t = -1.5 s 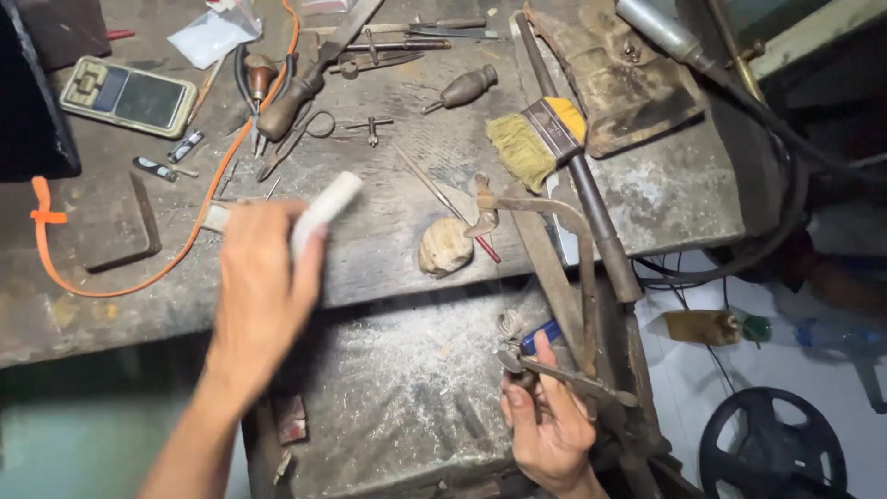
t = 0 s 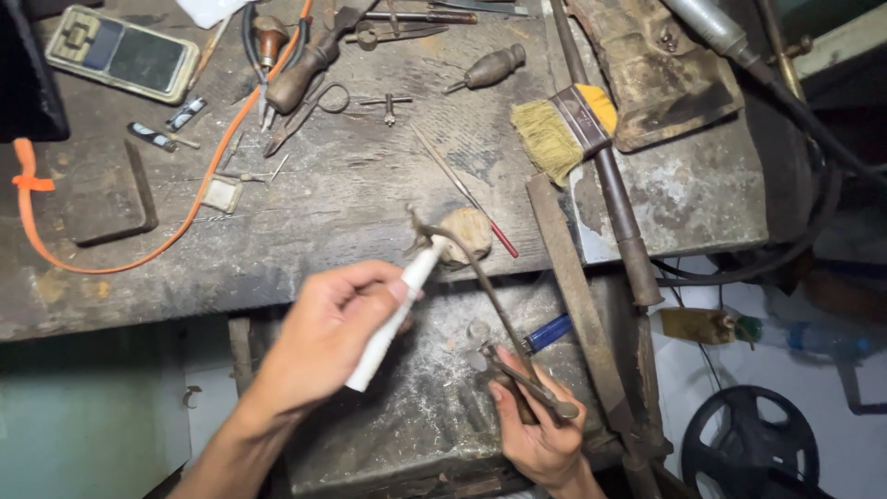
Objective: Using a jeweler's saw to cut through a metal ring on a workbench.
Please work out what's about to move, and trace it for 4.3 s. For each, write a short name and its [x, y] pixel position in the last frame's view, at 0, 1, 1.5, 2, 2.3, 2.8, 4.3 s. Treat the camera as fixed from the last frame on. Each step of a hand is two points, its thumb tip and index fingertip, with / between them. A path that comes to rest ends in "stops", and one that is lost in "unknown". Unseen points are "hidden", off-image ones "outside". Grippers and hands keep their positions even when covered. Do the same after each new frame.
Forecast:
jeweler's saw with wooden handle: [516, 347] [534, 225] [532, 227] [519, 274] [515, 282] [492, 285] [516, 309]
white wax stick: [394, 316] [250, 209] stops
silver metal ring: [478, 333] [472, 200] [473, 197] [470, 201] stops
left hand: [406, 291]/[421, 298] [465, 206]/[478, 194] [466, 206]/[458, 195] [464, 205]/[460, 197] [464, 206]/[461, 197] [461, 208]/[440, 212] [463, 210]/[443, 218]
right hand: [491, 386]/[506, 362] [487, 300]/[511, 237] [485, 306]/[512, 240] [503, 346]/[526, 287] [500, 352]/[517, 304] [488, 335]/[490, 307] [499, 359]/[509, 330]

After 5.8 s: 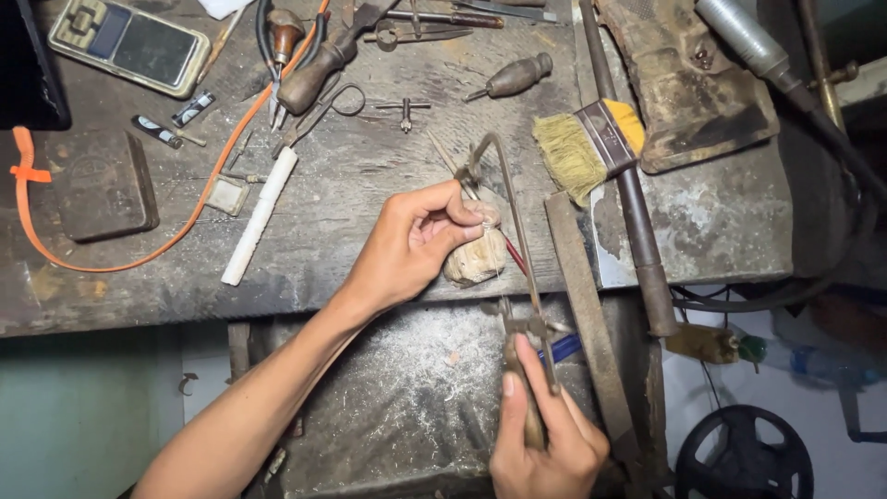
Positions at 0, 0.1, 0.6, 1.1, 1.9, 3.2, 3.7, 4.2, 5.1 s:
jeweler's saw with wooden handle: [529, 323] [533, 347] [535, 323] [538, 332] [542, 341] [557, 308] [560, 291] [553, 274] [543, 281]
left hand: [478, 225]/[456, 235] [480, 226]/[454, 236] [477, 228]/[457, 236] [477, 228]/[458, 238] [475, 228]/[461, 235] [480, 222]/[502, 208] [483, 218]/[500, 210] [483, 221]/[490, 211] [482, 222]/[485, 212]
right hand: [512, 374]/[523, 342] [519, 392]/[527, 364] [508, 381]/[522, 344] [512, 386]/[526, 352] [525, 389]/[536, 358] [535, 378]/[545, 331] [538, 369]/[549, 318] [535, 370]/[548, 317] [530, 370]/[542, 319]

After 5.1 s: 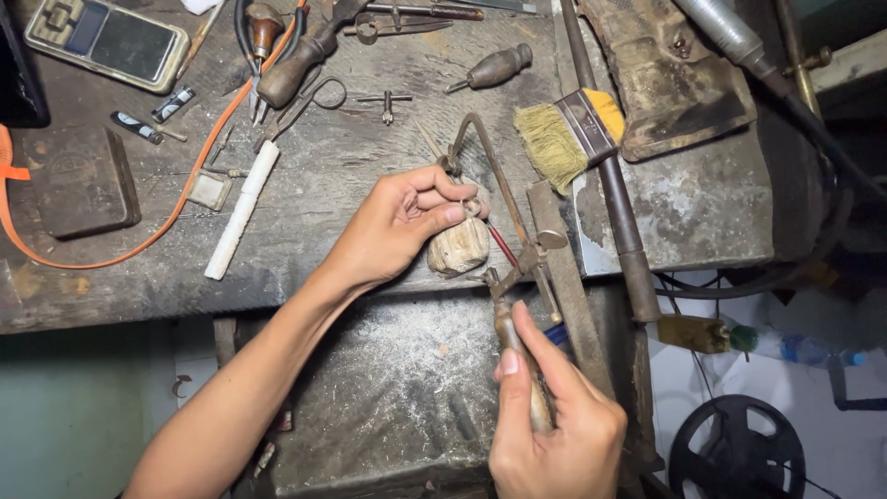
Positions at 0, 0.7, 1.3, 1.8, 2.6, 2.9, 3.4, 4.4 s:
jeweler's saw with wooden handle: [523, 268] [528, 277] [546, 283] [549, 293] [523, 278] [519, 283] [515, 265] [510, 259]
right hand: [511, 355]/[522, 305] [508, 361]/[519, 314] [515, 374]/[524, 318] [531, 371]/[532, 327] [503, 367]/[516, 314] [510, 367]/[521, 321] [506, 353]/[515, 305] [498, 345]/[508, 295]

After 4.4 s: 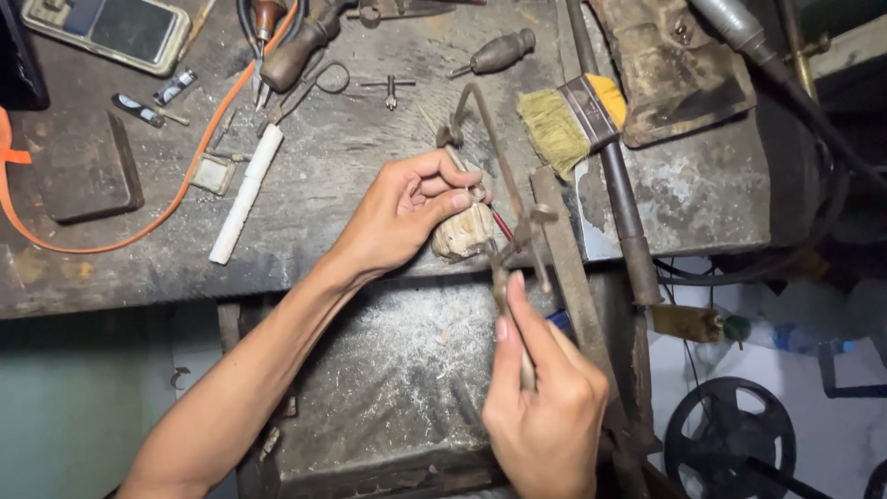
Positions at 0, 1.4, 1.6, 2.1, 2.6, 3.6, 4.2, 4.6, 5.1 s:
jeweler's saw with wooden handle: [517, 241] [535, 270] [527, 260] [524, 237] [529, 255] [543, 233] [551, 235] [540, 230] [526, 242]
left hand: [470, 197]/[468, 195] [472, 198]/[467, 197] [471, 199]/[466, 197] [470, 198]/[463, 200] [469, 199]/[463, 199] [473, 186]/[490, 178] [463, 197]/[495, 169] [468, 197]/[487, 191] [469, 197]/[488, 190]
right hand: [505, 326]/[515, 276] [518, 354]/[529, 309] [506, 342]/[516, 297] [509, 322]/[518, 279] [512, 336]/[523, 295] [526, 313]/[528, 266] [529, 316]/[531, 267] [516, 317]/[534, 273] [512, 319]/[532, 279]

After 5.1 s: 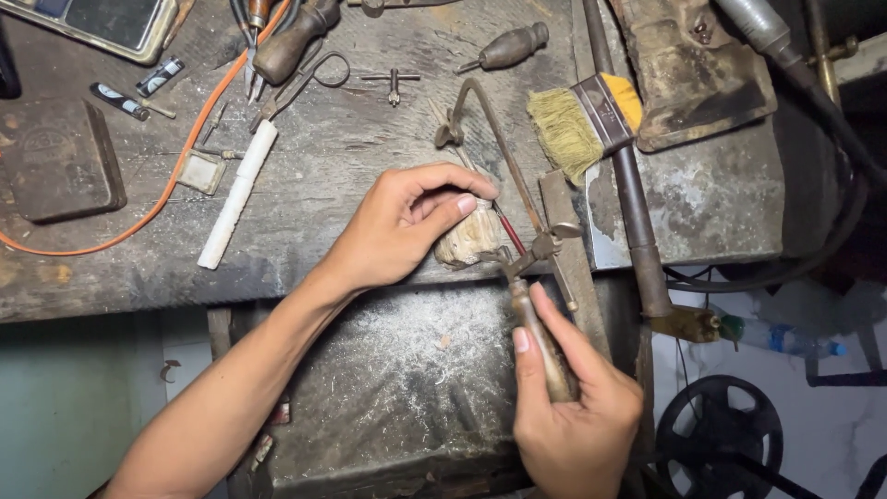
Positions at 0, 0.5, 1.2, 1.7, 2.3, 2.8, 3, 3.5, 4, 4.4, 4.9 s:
jeweler's saw with wooden handle: [536, 252] [528, 256] [544, 383] [373, 408] [302, 328] [322, 394] [395, 442] [468, 452] [477, 417] [489, 412] [494, 408]
silver metal ring: [482, 202] [483, 202] hidden hidden [345, 306] [374, 370] [429, 394] [456, 425] [458, 388] [458, 399] [457, 401]
left hand: [476, 201]/[496, 194] [478, 202]/[496, 193] [430, 384]/[434, 360] outside [35, 378]/[108, 420] outside unknown
right hand: [520, 333]/[542, 292] [517, 334]/[539, 295] [585, 488]/[542, 390] [463, 408]/[433, 436] [437, 296]/[422, 317] [428, 371]/[403, 372] outside/[409, 414] outside/[465, 429] [465, 472]/[460, 401] [471, 469]/[470, 403] [472, 471]/[465, 417]

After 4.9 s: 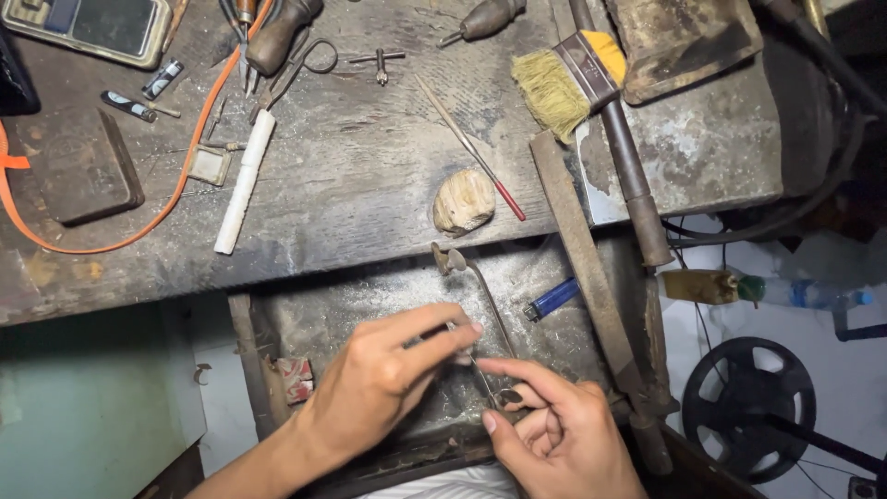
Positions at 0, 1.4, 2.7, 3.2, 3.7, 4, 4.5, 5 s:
jeweler's saw with wooden handle: [503, 360] [485, 292] [484, 301] stops
silver metal ring: [464, 349] [470, 148] [479, 153] [475, 151] [472, 153] [479, 155] [482, 153] [485, 152]
thin metal needle file: hidden hidden hidden hidden hidden outside [628, 202] [591, 177]
left hand: [447, 346]/[470, 326] [485, 165]/[477, 135] [483, 166]/[482, 152] [473, 162]/[476, 158] [474, 162]/[474, 159] [475, 167]/[483, 158] [480, 168]/[484, 158] [489, 162]/[488, 137]
right hand: [486, 418]/[476, 370] [425, 315]/[424, 302] [537, 146]/[538, 142] outside outside outside [580, 181]/[564, 174] [542, 164]/[541, 161]

